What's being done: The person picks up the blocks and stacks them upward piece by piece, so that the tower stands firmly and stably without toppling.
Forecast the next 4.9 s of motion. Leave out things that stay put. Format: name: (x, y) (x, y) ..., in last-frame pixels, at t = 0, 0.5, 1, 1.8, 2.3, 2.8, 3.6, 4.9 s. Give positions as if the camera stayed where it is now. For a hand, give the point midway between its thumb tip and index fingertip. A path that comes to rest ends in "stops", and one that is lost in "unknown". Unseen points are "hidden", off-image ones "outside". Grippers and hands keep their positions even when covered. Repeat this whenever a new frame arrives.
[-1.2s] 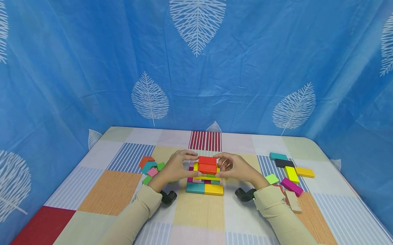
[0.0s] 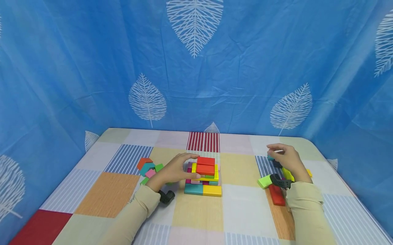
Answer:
teal block: (271, 157) (271, 157) (262, 161) (256, 158) (232, 149) (213, 154) (206, 159) (206, 159)
left hand: (201, 167) (203, 166) (211, 167) (204, 167) (200, 166) (199, 166) unknown
right hand: (270, 150) (277, 159) (269, 161) (262, 161) (240, 152) (221, 156) (213, 161) (260, 174)

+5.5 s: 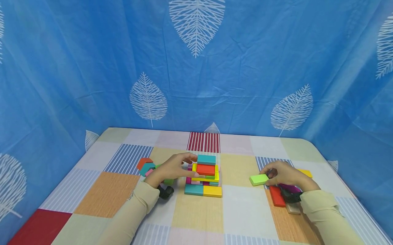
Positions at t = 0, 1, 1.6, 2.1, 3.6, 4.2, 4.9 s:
light green block: (259, 180) (231, 169) (213, 170) (207, 168) stops
right hand: (266, 181) (239, 172) (221, 172) (214, 171) (228, 167) (274, 187) (276, 194)

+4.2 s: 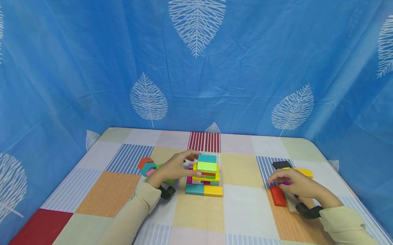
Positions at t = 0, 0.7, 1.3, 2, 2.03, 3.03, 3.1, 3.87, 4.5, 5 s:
red block: (278, 196) (278, 196) (267, 193) (240, 163) (238, 162) (208, 156) stops
right hand: (275, 187) (277, 194) (275, 193) (247, 165) (246, 164) (216, 157) (215, 157) (228, 159) (262, 174) (285, 185)

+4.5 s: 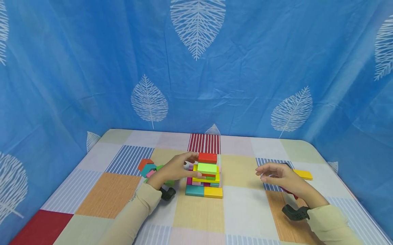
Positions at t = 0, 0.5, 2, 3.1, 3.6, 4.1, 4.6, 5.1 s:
plain wooden block: (290, 201) (290, 201) (265, 188) (227, 168) (215, 167) (208, 165) stops
right hand: (261, 175) (284, 186) (270, 190) (233, 170) (221, 169) (214, 168) (214, 165) (214, 162)

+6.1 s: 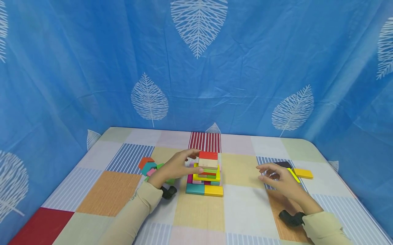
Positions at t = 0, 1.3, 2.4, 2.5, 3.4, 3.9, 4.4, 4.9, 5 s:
magenta block: (291, 188) (289, 188) (253, 167) (248, 165) (219, 155) (211, 153) stops
right hand: (260, 173) (295, 192) (260, 170) (255, 167) (225, 156) (217, 154) (217, 153) (242, 159) (249, 160)

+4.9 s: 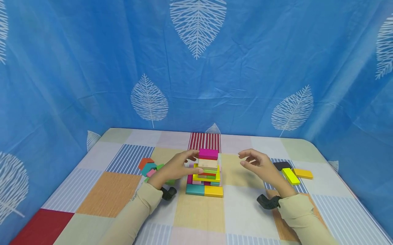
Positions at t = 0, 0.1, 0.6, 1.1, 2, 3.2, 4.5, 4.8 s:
bright yellow block: (290, 176) (290, 176) (290, 176) (290, 176) (279, 180) (223, 164) (207, 161) (207, 161)
right hand: (242, 159) (248, 161) (281, 164) (299, 175) (284, 182) (230, 167) (219, 159) (217, 159)

